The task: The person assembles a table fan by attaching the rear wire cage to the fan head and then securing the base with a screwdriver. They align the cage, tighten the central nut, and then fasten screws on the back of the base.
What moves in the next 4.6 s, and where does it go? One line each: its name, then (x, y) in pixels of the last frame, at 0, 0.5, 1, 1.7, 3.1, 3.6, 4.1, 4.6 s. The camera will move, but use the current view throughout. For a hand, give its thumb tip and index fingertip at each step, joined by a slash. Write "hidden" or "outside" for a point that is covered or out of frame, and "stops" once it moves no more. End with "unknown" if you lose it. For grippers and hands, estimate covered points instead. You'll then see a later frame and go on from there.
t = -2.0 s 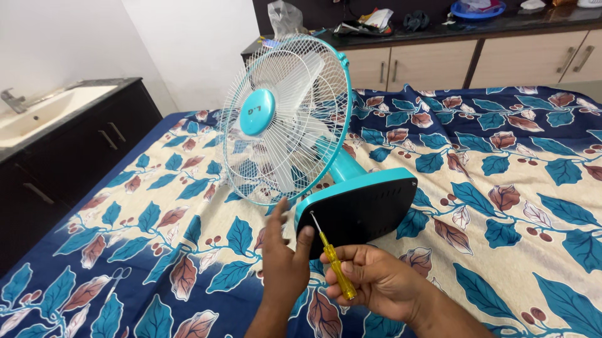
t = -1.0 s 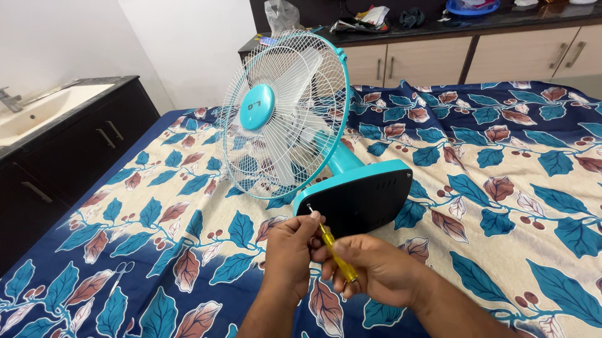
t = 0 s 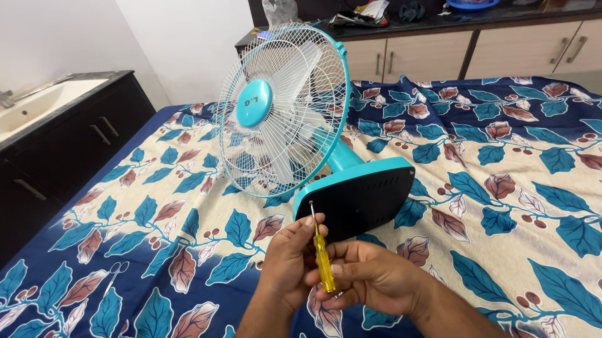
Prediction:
yellow-handled screwdriver: (322, 254) (335, 248) (343, 250) (436, 181) (427, 192) (429, 187) (430, 184) (432, 207)
left hand: (311, 217)/(323, 216) (317, 218)/(326, 215) (304, 209)/(316, 209) (286, 221)/(299, 226) (323, 234)/(304, 215) (321, 233)/(303, 217) (322, 236)/(301, 217) (320, 225)/(296, 194)
right hand: (336, 263)/(314, 258) (336, 251)/(325, 259) (336, 264)/(337, 263) (406, 178)/(417, 173) (407, 190)/(411, 188) (423, 186)/(415, 182) (424, 188)/(429, 184) (425, 211)/(427, 200)

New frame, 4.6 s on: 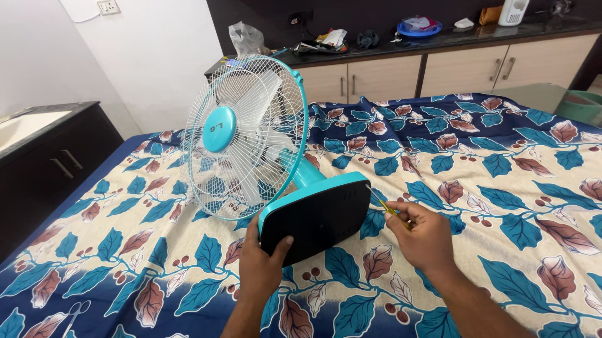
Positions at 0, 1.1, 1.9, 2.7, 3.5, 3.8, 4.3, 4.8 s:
yellow-handled screwdriver: (393, 212) (387, 205) (385, 203) (395, 214) (390, 215) (384, 200) (388, 224) (355, 266)
left hand: (290, 237)/(266, 209) (290, 240)/(276, 215) (290, 239)/(276, 213) (290, 238)/(275, 211) (292, 239)/(276, 210) (291, 239)/(275, 209) (290, 244)/(276, 213) (273, 250)/(257, 215)
right hand: (387, 216)/(388, 206) (386, 195)/(379, 206) (381, 204)/(383, 215) (389, 194)/(377, 205) (391, 195)/(386, 209) (378, 199)/(380, 211) (377, 198)/(375, 198) (334, 249)/(335, 264)

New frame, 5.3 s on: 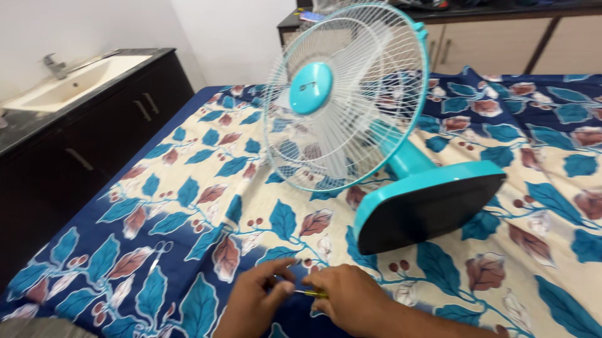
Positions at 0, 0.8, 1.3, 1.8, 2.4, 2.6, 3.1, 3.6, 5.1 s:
yellow-handled screwdriver: (313, 294) (258, 249) (256, 248) (261, 253) stops
left hand: (290, 287)/(294, 264) (252, 264)/(249, 257) (255, 265)/(250, 259) (256, 266)/(248, 260) (252, 265)/(245, 261) (257, 262)/(251, 256) (354, 257)/(343, 217) (364, 259)/(353, 229) (364, 261)/(350, 228)
right hand: (315, 310)/(306, 284) (318, 267)/(311, 240) (324, 258)/(313, 246) (315, 265)/(312, 247) (307, 270)/(305, 265) (337, 284)/(337, 276) (374, 260)/(381, 257) (376, 255)/(385, 256) (374, 255)/(376, 254)

